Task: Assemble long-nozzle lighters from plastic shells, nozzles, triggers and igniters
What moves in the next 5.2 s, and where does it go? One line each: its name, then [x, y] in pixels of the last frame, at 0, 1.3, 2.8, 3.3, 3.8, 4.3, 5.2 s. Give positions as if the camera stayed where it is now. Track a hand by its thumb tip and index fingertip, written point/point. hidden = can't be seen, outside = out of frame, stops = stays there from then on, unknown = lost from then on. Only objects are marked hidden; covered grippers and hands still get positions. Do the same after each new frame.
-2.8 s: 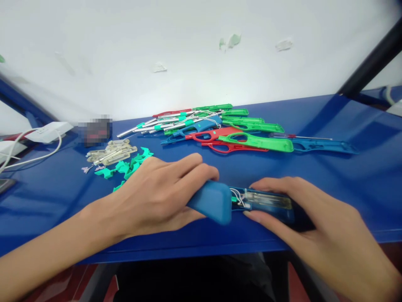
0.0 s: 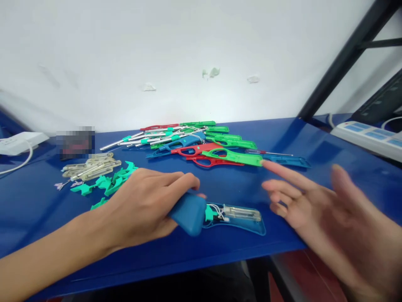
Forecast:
blue lighter shell cover: [179, 206] [234, 216] [222, 214] [220, 213] [219, 213] [219, 210] [225, 216]
blue lighter body with metal nozzle: [223, 216] [223, 216] [218, 222] [216, 223] [213, 224] [213, 220] [219, 228]
left hand: [187, 197]/[197, 193] [245, 236]/[247, 208] [199, 223]/[206, 201] [197, 221]/[204, 203] [193, 221]/[201, 201] [190, 215]/[200, 201] [192, 217]/[198, 205]
right hand: [332, 173]/[266, 167] [288, 184]/[256, 181] [242, 228]/[235, 206] [240, 227]/[232, 209] [235, 228]/[229, 207] [238, 228]/[229, 206] [240, 228]/[229, 210]

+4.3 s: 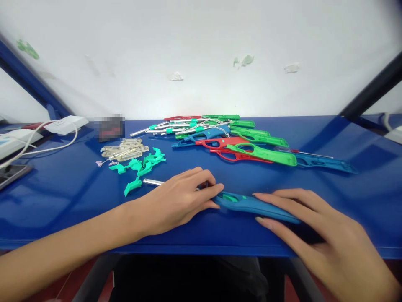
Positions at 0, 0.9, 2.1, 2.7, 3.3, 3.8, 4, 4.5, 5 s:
blue lighter shell cover: [246, 201] [255, 208] [257, 198] [258, 203] [253, 200] [252, 202] [252, 202] [254, 201] [255, 198]
blue lighter body with metal nozzle: [245, 209] [253, 216] [255, 205] [256, 209] [251, 206] [251, 207] [250, 208] [252, 207] [253, 205]
left hand: [218, 201]/[226, 191] [223, 203]/[227, 193] [233, 196]/[236, 187] [230, 194]/[233, 193] [228, 200]/[227, 186] [223, 196]/[221, 193] [220, 195]/[217, 196] [226, 199]/[226, 188] [216, 189]/[227, 178]
right hand: [267, 222]/[256, 199] [268, 222]/[257, 203] [268, 215]/[262, 196] [270, 219]/[261, 203] [273, 219]/[263, 203] [272, 218]/[263, 203] [271, 219]/[262, 203] [274, 217]/[263, 203] [275, 217]/[265, 202]

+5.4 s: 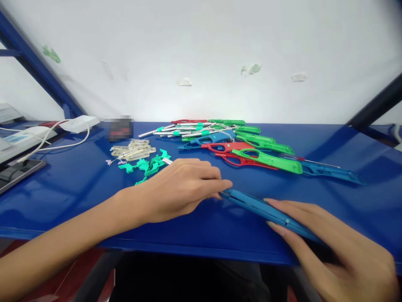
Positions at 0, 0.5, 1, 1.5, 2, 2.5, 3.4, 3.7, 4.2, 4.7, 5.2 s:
blue lighter body with metal nozzle: [257, 211] [258, 210] [259, 210] [259, 210] [260, 209] [257, 214] [253, 218] [256, 216] stops
left hand: [219, 186]/[232, 186] [209, 182]/[233, 183] [213, 185]/[235, 185] [216, 182]/[237, 187] [220, 183]/[235, 182] [227, 195]/[230, 194] [218, 201]/[224, 196] [215, 195]/[227, 189] [210, 192]/[217, 193] [210, 192]/[217, 196] [211, 190]/[217, 196]
right hand: [279, 225]/[269, 208] [281, 224]/[271, 209] [281, 224]/[270, 208] [280, 227]/[270, 208] [282, 227]/[271, 208] [279, 230]/[267, 210] [259, 224]/[245, 198] [257, 222]/[246, 198] [258, 222]/[249, 198] [260, 220]/[252, 197] [259, 222]/[252, 198]

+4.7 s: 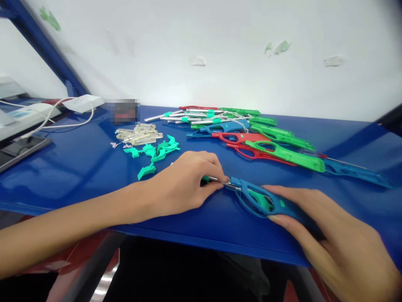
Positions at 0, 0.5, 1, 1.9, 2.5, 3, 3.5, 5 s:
left hand: [221, 183]/[229, 187] [223, 181]/[228, 188] [220, 182]/[226, 191] [217, 182]/[222, 188] [217, 184]/[221, 190] [218, 183]/[221, 189] [207, 181]/[218, 188] [220, 187]/[235, 187]
right hand: [276, 217]/[267, 192] [275, 218]/[267, 193] [275, 219]/[267, 194] [274, 216]/[268, 191] [276, 219]/[267, 192] [274, 217]/[266, 193] [275, 217]/[266, 192] [273, 218]/[259, 196]

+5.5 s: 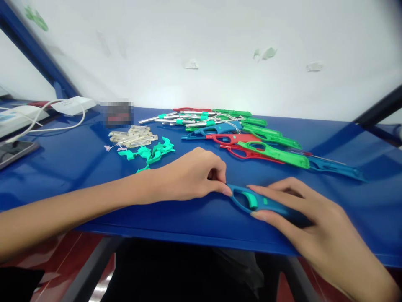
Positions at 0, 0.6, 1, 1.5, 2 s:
blue lighter shell cover: [263, 202] [262, 200] [260, 200] [269, 194] [275, 197]
blue lighter body with metal nozzle: [259, 208] [263, 195] [261, 196] [270, 190] [276, 190]
left hand: [230, 194]/[220, 190] [231, 187]/[243, 187] [235, 192]/[243, 186] [235, 177]/[235, 179] [251, 203]/[254, 173]
right hand: [256, 208]/[248, 189] [266, 206]/[267, 182] [274, 209]/[264, 200] [283, 208]/[274, 194] [297, 199]/[280, 195]

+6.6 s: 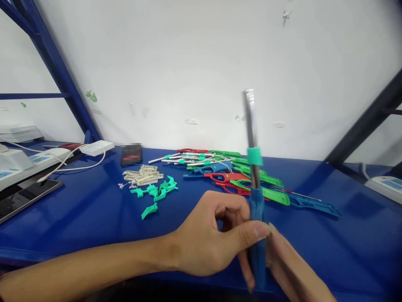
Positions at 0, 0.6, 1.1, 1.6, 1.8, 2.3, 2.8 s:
blue lighter shell cover: [255, 231] [226, 198] [228, 198] [226, 201] [226, 199] [233, 209] [242, 210]
blue lighter body with metal nozzle: [260, 231] [227, 194] [229, 193] [226, 197] [225, 194] [231, 205] [240, 208]
left hand: [286, 237]/[238, 238] [241, 218]/[230, 188] [230, 208]/[236, 210] [230, 211]/[233, 219] [226, 207]/[230, 222] [246, 220]/[240, 227] [250, 227]/[244, 242]
right hand: [266, 227]/[233, 234] [250, 167]/[233, 173] [248, 178]/[234, 176] [241, 182]/[233, 189] [249, 176]/[230, 180] [245, 171]/[234, 178] [243, 167]/[236, 176]

